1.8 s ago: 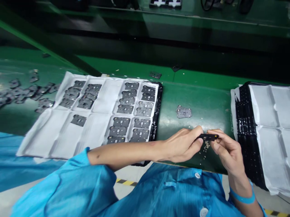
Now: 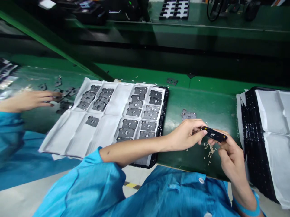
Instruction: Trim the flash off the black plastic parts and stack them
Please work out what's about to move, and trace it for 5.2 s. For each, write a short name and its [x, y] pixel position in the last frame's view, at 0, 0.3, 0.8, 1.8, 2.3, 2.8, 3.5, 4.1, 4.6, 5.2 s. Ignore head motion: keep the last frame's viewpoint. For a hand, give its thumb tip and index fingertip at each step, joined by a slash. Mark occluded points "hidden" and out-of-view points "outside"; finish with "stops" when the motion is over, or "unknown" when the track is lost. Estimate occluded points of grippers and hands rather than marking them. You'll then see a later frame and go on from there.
left hand: [208, 132]/[207, 137] [208, 132]/[209, 136] [212, 132]/[216, 134] [213, 131]/[210, 137] [209, 126]/[206, 132] [212, 128]/[206, 132] [211, 131]/[206, 136] [209, 136]/[208, 142] [210, 131]/[204, 139] [212, 130]/[206, 134]
right hand: [218, 145]/[212, 134] [219, 142]/[216, 139] [214, 142]/[212, 145] [219, 141]/[215, 137] [226, 145]/[219, 153] [221, 142]/[221, 129] [219, 135]/[215, 132] [220, 135]/[215, 135] [217, 133]/[214, 133] [220, 134]/[217, 134]

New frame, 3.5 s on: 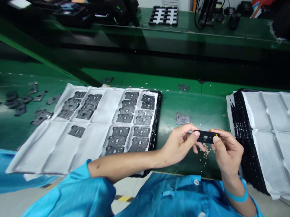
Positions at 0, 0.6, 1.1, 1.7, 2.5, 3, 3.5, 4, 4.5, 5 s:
black plastic plate: [206, 137] [206, 140] [204, 138] [206, 137] [288, 103] outside outside outside outside outside
black plastic plate: [183, 119] [183, 119] [183, 119] [183, 119] [183, 119] [183, 119] [183, 119] [193, 129] [220, 130] [220, 132]
black plastic plate: hidden hidden hidden hidden hidden hidden hidden hidden [217, 127] [229, 118]
left hand: [205, 133]/[201, 138] [203, 138]/[202, 144] [204, 133]/[198, 140] [205, 131]/[200, 136] [288, 99]/[286, 100] outside unknown
right hand: [213, 136]/[209, 133] [213, 136]/[209, 136] [211, 134]/[208, 134] [213, 135]/[211, 135] [212, 142]/[211, 136] [210, 143]/[207, 138] [211, 144]/[207, 140] [206, 130]/[200, 126] [222, 128]/[210, 123] unknown

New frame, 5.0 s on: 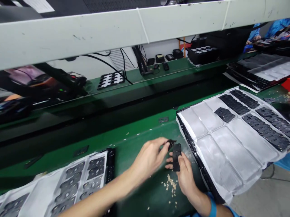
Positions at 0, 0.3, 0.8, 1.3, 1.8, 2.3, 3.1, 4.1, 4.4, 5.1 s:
black plastic plate: [173, 159] [174, 160] [172, 163] [171, 164] [175, 161] [184, 150] [172, 160] [171, 163] [172, 164] [163, 168]
black plastic plate: [170, 143] [215, 106] [224, 111] [223, 111] [220, 110] [220, 110] [220, 110] [220, 110] [220, 110] hidden
black plastic plate: hidden hidden hidden hidden hidden [175, 154] [204, 117] stops
left hand: [172, 143]/[173, 149] [210, 108]/[209, 110] [221, 107]/[220, 108] [222, 106]/[219, 106] [215, 105]/[212, 106] [175, 146]/[172, 151] [213, 102]/[217, 102] [215, 103]/[217, 102] [214, 105]/[217, 104] [205, 117]/[200, 116]

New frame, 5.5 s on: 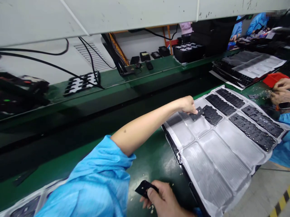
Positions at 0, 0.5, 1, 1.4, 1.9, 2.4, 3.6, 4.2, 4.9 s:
black plastic plate: [146, 189] [153, 188] [164, 167] [185, 121] [203, 107] [204, 106] hidden hidden [206, 110]
black plastic plate: [197, 113] [204, 108] [207, 111] [207, 111] hidden hidden hidden hidden hidden
black plastic plate: [23, 177] [23, 177] [23, 177] [23, 177] [23, 177] [23, 177] hidden [100, 153] [84, 160]
black plastic plate: [93, 153] [93, 153] [93, 153] [93, 153] [93, 153] [93, 153] [93, 153] [108, 150] [97, 154]
left hand: [197, 114]/[193, 114] [203, 110]/[201, 107] [167, 161]/[163, 150] [185, 118]/[181, 121] [203, 106]/[204, 104] [201, 106]/[205, 103] unknown
right hand: [148, 186]/[140, 201] [149, 186]/[146, 195] [165, 169]/[158, 172] [155, 181]/[156, 167] [147, 189]/[147, 187] [145, 192]/[146, 189] [163, 188]/[162, 199] [168, 184]/[168, 169] outside

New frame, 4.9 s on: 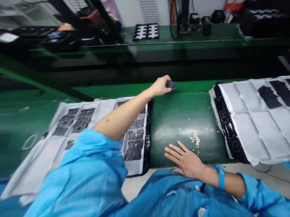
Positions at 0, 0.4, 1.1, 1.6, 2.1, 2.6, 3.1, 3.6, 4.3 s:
black plastic plate: [170, 84] [168, 87] [185, 114] [199, 119] [200, 116] [204, 116] [201, 121] [199, 121] [195, 122]
black plastic plate: [172, 86] [171, 90] [188, 120] [186, 119] [185, 117] stops
left hand: [170, 90]/[171, 84] [169, 94]/[167, 88] [181, 119]/[185, 116] [195, 121]/[198, 122] [203, 118]/[196, 126] [205, 115]/[200, 126] [199, 122]/[196, 133] [198, 121]/[195, 132] [189, 119]/[187, 129]
right hand: [171, 171]/[162, 154] [177, 140]/[174, 126] [190, 139]/[186, 130] [195, 127]/[197, 114] [205, 118]/[202, 116] [209, 120]/[205, 118] [205, 121]/[200, 122] [205, 124]/[199, 121] [199, 128]/[194, 125]

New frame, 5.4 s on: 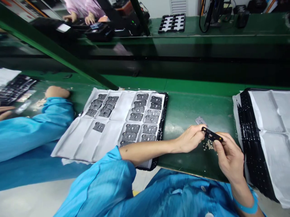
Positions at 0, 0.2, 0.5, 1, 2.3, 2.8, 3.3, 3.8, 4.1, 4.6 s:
black plastic plate: [212, 135] [213, 136] [212, 135] [212, 135] [216, 134] [213, 134] [223, 130] [219, 130] stops
left hand: [205, 133]/[201, 138] [206, 131]/[201, 137] [206, 129]/[201, 137] [204, 132]/[200, 138] [208, 139]/[207, 138] [205, 134]/[208, 136] [198, 128]/[203, 129] [214, 129]/[215, 129] [214, 128]/[214, 129] [214, 128]/[212, 130]
right hand: [215, 142]/[210, 137] [215, 142]/[210, 137] [215, 142]/[209, 137] [215, 141]/[209, 136] [220, 139]/[216, 137] [218, 140]/[214, 137] [228, 136]/[225, 125] [222, 136]/[221, 127] stops

